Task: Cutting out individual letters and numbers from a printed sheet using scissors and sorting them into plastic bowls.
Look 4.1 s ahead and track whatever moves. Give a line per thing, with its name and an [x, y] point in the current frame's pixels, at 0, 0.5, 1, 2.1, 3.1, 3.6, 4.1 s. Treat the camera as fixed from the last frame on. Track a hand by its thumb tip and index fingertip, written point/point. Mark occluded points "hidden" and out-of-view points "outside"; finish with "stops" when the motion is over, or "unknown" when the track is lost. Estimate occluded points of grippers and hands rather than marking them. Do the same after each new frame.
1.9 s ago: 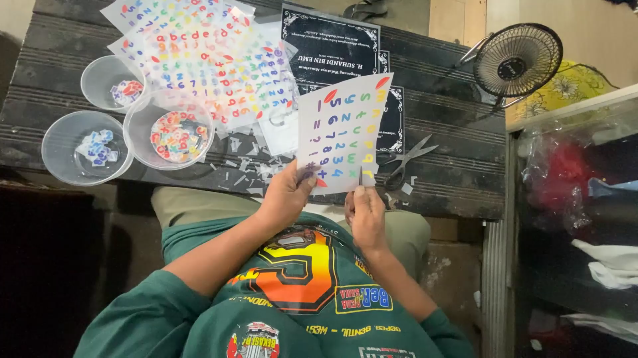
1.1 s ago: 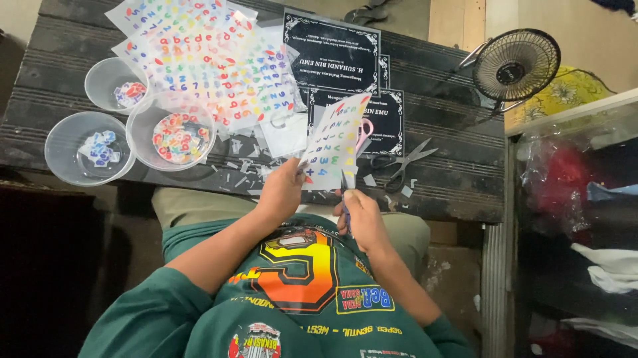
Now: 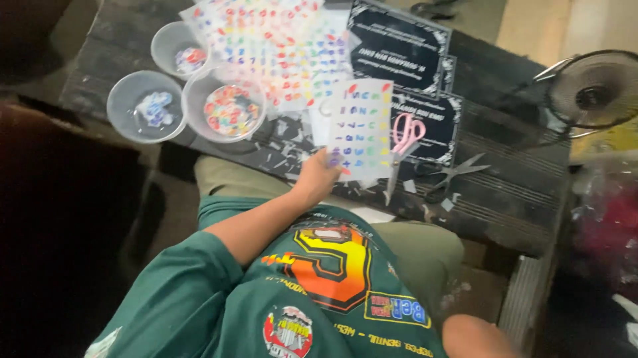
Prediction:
printed sheet of colorful letters and numbers: [360, 130] [362, 127] [374, 123] [378, 131] stops
left hand: [341, 170]/[339, 157] [347, 165]/[341, 149] [340, 159]/[343, 159] [343, 166]/[351, 158] [347, 167]/[349, 162] stops
right hand: [483, 257]/[486, 274] [463, 213]/[443, 211] [394, 184]/[378, 180] [395, 181]/[374, 197] stops

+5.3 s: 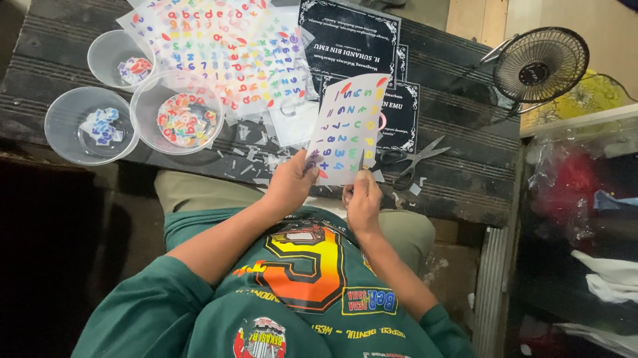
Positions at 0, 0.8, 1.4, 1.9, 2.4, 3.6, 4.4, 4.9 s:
printed sheet of colorful letters and numbers: [347, 129] [348, 131] [349, 133] [347, 131] [338, 110] [378, 134] [369, 98] [374, 102]
small purple-handled scissors: [360, 171] [361, 169] [361, 169] [359, 169] [366, 175] [370, 187] [350, 179] [361, 177]
left hand: [315, 167]/[317, 163] [315, 169]/[319, 164] [317, 170]/[318, 166] [317, 168]/[311, 154] [291, 144]/[298, 138] [351, 171]/[347, 171] [346, 151]/[348, 151] [366, 165]/[362, 161]
right hand: [362, 172]/[348, 190] [364, 171]/[347, 189] [364, 170]/[349, 190] [362, 171]/[347, 187] [355, 180]/[350, 178] [374, 158]/[374, 155] [357, 179]/[334, 186] [369, 177]/[347, 189]

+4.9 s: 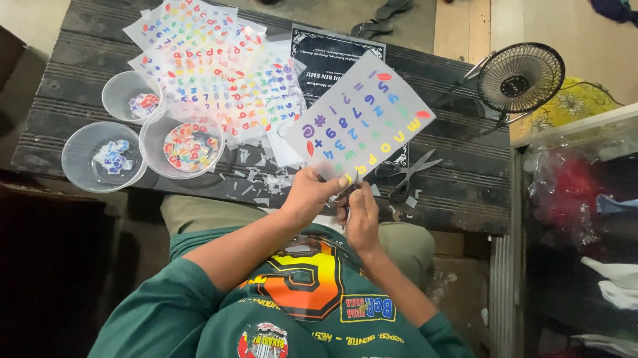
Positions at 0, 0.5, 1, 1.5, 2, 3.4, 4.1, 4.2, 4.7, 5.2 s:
printed sheet of colorful letters and numbers: [359, 119] [352, 150] [342, 145] [333, 160] [339, 148] [345, 145] [365, 132] [374, 132] [332, 176] [333, 176]
left hand: [355, 178]/[352, 174] [361, 185]/[357, 183] [360, 192]/[356, 184] [357, 189]/[357, 197] [350, 192]/[352, 206] [347, 193]/[345, 207] [343, 188]/[338, 201] [342, 189]/[335, 200] [339, 193]/[337, 195] [342, 190]/[341, 197]
right hand: [360, 188]/[340, 201] [367, 189]/[344, 197] [368, 188]/[345, 195] [365, 192]/[344, 201] [362, 191]/[344, 205] [364, 192]/[350, 207] [356, 195]/[344, 213] [355, 196]/[343, 214] [351, 199]/[341, 218] [350, 202]/[339, 221]

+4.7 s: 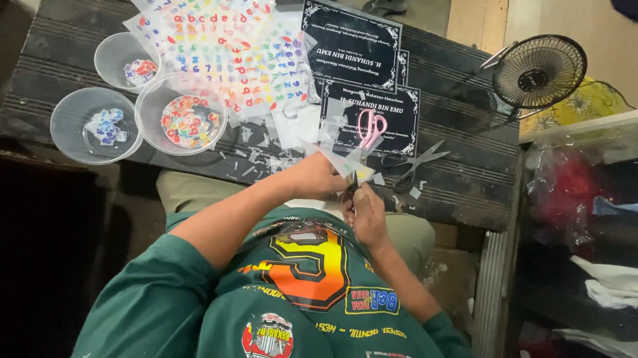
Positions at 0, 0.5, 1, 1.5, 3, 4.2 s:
printed sheet of colorful letters and numbers: [341, 162] [342, 163] [344, 161] [347, 161] [357, 165] [359, 163]

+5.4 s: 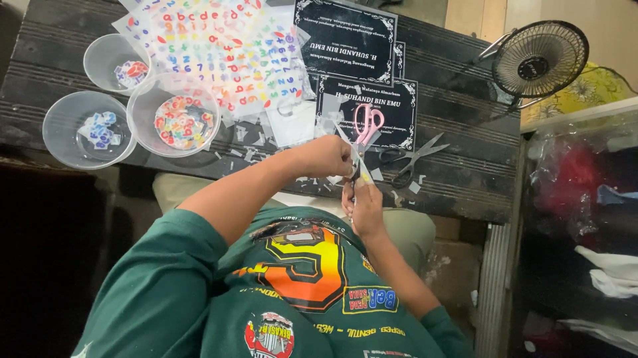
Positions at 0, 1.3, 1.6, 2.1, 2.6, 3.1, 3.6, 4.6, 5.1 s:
printed sheet of colorful letters and numbers: [355, 156] [321, 164] [315, 142] stops
small purple-handled scissors: [356, 176] [357, 176] [357, 175] [354, 165] [356, 161] [358, 165] [361, 169] [343, 176] [341, 175]
small yellow letter cutout: hidden hidden [299, 149] [322, 154] [329, 163] [330, 166] [327, 161] [335, 161] [336, 161]
left hand: [347, 169]/[343, 172] [296, 166]/[296, 162] [301, 151]/[299, 147] [323, 161]/[325, 144] [331, 163]/[326, 159] [330, 167]/[330, 167] [328, 161]/[327, 167] [332, 160]/[335, 166] [335, 160]/[336, 167]
right hand: [357, 178]/[347, 200] [352, 181]/[345, 183] [353, 180]/[345, 180] [347, 163]/[339, 164] [340, 164]/[340, 164] [345, 168]/[345, 169] [366, 163]/[350, 166] [347, 174]/[331, 186] [346, 176]/[332, 187]

